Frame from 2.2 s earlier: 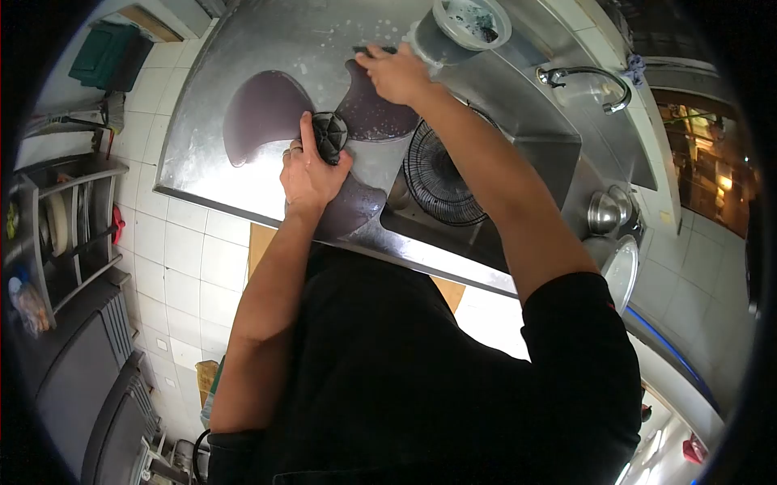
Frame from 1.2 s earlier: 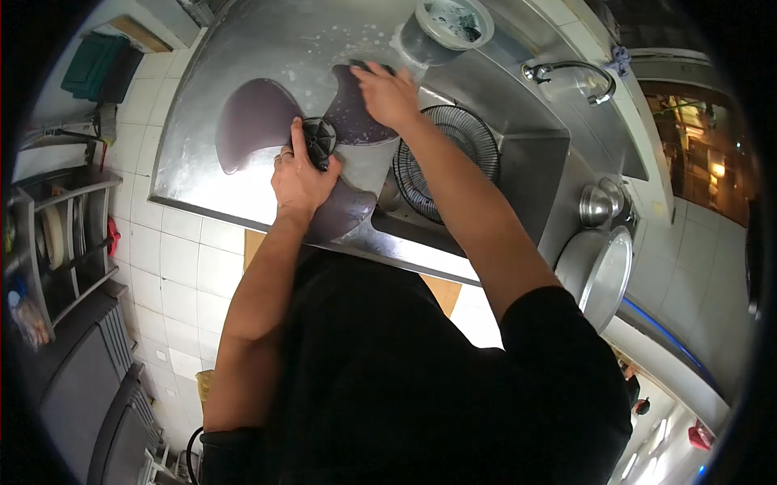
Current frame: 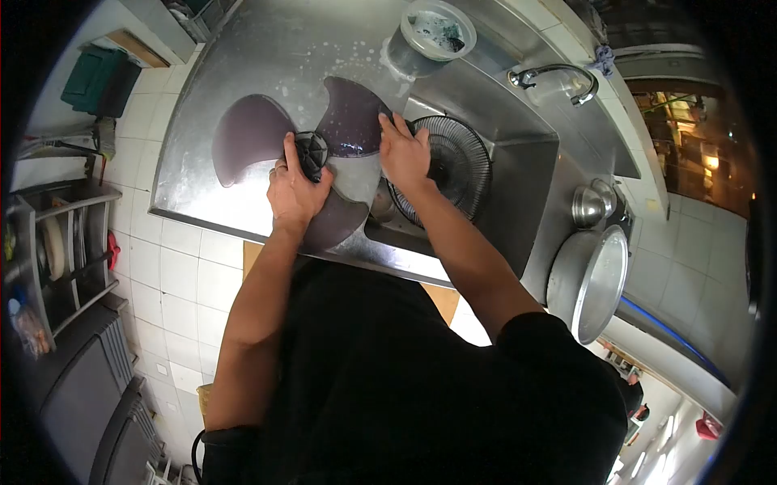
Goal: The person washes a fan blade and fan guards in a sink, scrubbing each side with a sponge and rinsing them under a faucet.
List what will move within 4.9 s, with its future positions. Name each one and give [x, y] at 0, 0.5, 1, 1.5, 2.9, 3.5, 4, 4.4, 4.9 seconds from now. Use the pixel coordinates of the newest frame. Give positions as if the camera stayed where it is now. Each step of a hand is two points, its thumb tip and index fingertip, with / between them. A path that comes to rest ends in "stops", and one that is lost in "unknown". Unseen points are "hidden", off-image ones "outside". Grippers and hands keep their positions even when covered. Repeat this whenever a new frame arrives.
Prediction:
dark green scouring sponge: [399, 125] [359, 133] [351, 137] [344, 142] [342, 109] [372, 110] [403, 136] [371, 165] [358, 89]
left hand: [323, 169]/[288, 130] [324, 167]/[287, 132] [304, 167]/[265, 128] [323, 168]/[298, 121] [314, 180]/[294, 133] [317, 180]/[296, 134] [327, 178]/[294, 135] stops
right hand: [381, 140]/[375, 120] [358, 140]/[347, 123] [420, 26]/[426, 21] [343, 149]/[335, 126] [338, 127]/[318, 116] [353, 136]/[340, 115] [381, 153]/[373, 130] [367, 179]/[358, 160] [359, 107]/[346, 89]

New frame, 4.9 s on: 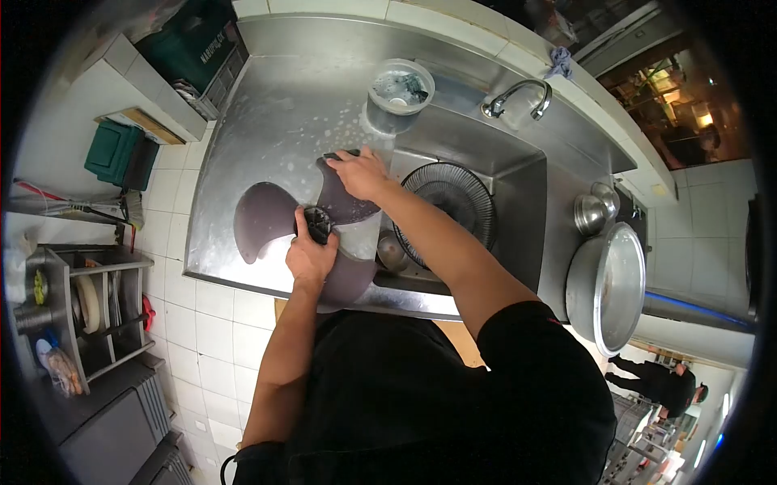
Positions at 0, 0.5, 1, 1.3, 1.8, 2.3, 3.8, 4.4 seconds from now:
purple three-blade fan propeller: [316, 224] [315, 224] [315, 223] [316, 224] [315, 223] [311, 221] [312, 222] [303, 212]
dark green scouring sponge: [345, 155] [371, 159] [324, 168] [333, 176] [367, 215] [387, 198] [384, 187] [375, 94]
left hand: [333, 232]/[297, 202] [332, 233]/[296, 203] [330, 232]/[295, 203] [329, 232]/[296, 202] [331, 233]/[297, 202] [327, 229]/[291, 202] [328, 232]/[292, 204] [320, 215]/[284, 191]
right hand: [349, 171]/[336, 157] [369, 177]/[354, 164] [326, 188]/[309, 179] [329, 185]/[316, 171] [367, 238]/[347, 225] [377, 217]/[365, 199] [375, 199]/[363, 181] [389, 110]/[380, 99]

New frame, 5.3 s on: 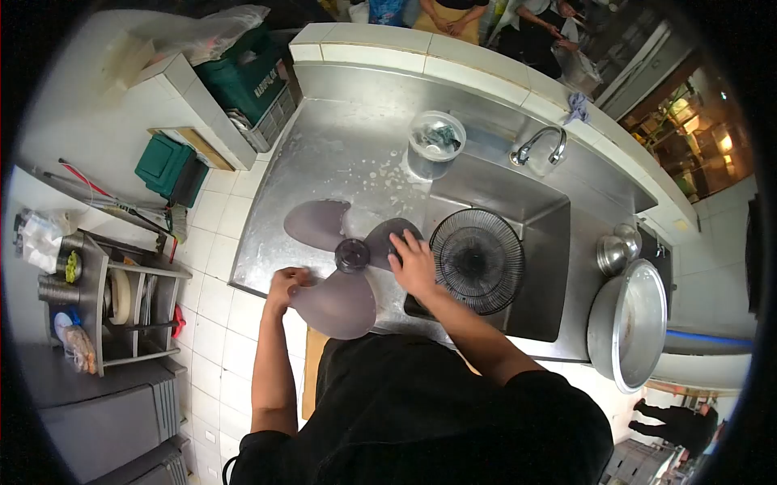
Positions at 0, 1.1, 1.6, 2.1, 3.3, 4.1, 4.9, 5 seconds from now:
dark green scouring sponge: [404, 241] [396, 200] [398, 207] [413, 228] [376, 223] [371, 227] [393, 198] [367, 218]
left hand: [308, 268]/[311, 272] [357, 256]/[336, 215] [359, 253]/[340, 216] [365, 250]/[348, 221] [367, 251]/[349, 224] [361, 255]/[343, 234] stops
right hand: [391, 251]/[393, 230] [381, 221]/[376, 205] [382, 223]/[379, 206] [391, 243]/[389, 229] [382, 226]/[377, 212] [363, 249]/[352, 230] [378, 221]/[369, 210] [366, 229]/[356, 218]

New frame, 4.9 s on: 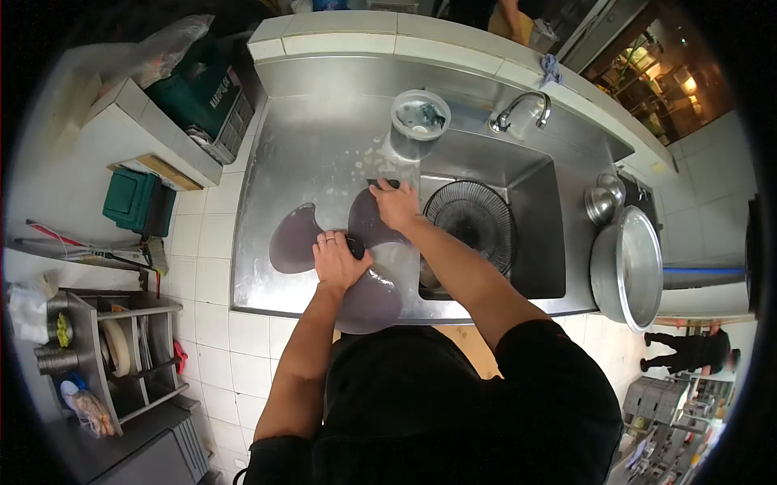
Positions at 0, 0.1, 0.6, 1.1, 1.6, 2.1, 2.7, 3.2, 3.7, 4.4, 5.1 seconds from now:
dark green scouring sponge: [385, 184] [362, 209] [416, 226] [396, 237] [378, 208] [370, 199] [398, 214] [394, 214] [391, 214] [380, 236] [382, 238]
left hand: [365, 250]/[343, 233] [365, 250]/[342, 233] [367, 251]/[344, 236] [368, 252]/[344, 236] [366, 250]/[344, 235] [367, 249]/[344, 236] [369, 249]/[345, 235] [364, 269]/[332, 229] stops
right hand: [374, 211]/[362, 201] [364, 222]/[350, 212] [403, 245]/[391, 231] [398, 257]/[384, 242] [379, 221]/[369, 209] [370, 216]/[358, 203] [400, 224]/[391, 215] [409, 119]/[416, 113] [388, 235]/[383, 216] [379, 257]/[363, 243] [379, 242]/[368, 227]

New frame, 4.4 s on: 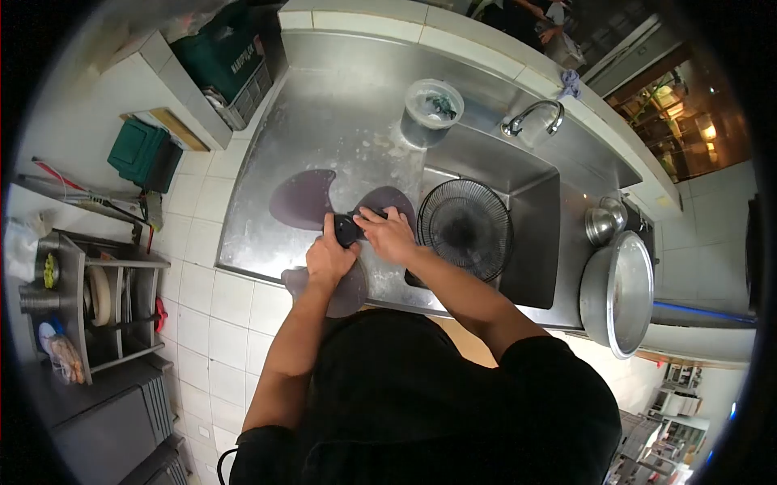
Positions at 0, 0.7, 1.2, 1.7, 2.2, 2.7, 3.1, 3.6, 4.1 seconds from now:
dark green scouring sponge: [375, 215] [377, 217] [410, 207] [403, 188] [407, 189] [398, 222] [379, 223] [402, 193] [384, 219]
right hand: [371, 236]/[357, 219] [374, 221]/[364, 204] [397, 220]/[391, 201] [395, 205]/[391, 185] [391, 206]/[382, 186] [395, 238]/[383, 221] [378, 240]/[362, 223] [389, 208]/[386, 190] [378, 230]/[366, 214]

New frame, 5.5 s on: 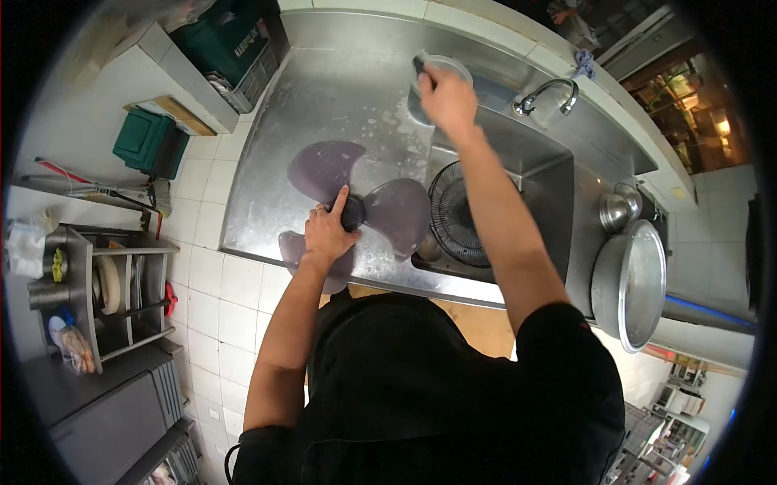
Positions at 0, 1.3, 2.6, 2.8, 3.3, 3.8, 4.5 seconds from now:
dark green scouring sponge: [419, 65] [399, 173] [421, 191] [402, 213] [426, 221] [420, 224] [402, 162]
right hand: [422, 76]/[427, 64] [387, 191]/[381, 175] [402, 208]/[394, 193] [393, 227]/[382, 213] [418, 231]/[412, 212] [418, 229]/[407, 212] [387, 176]/[382, 161]

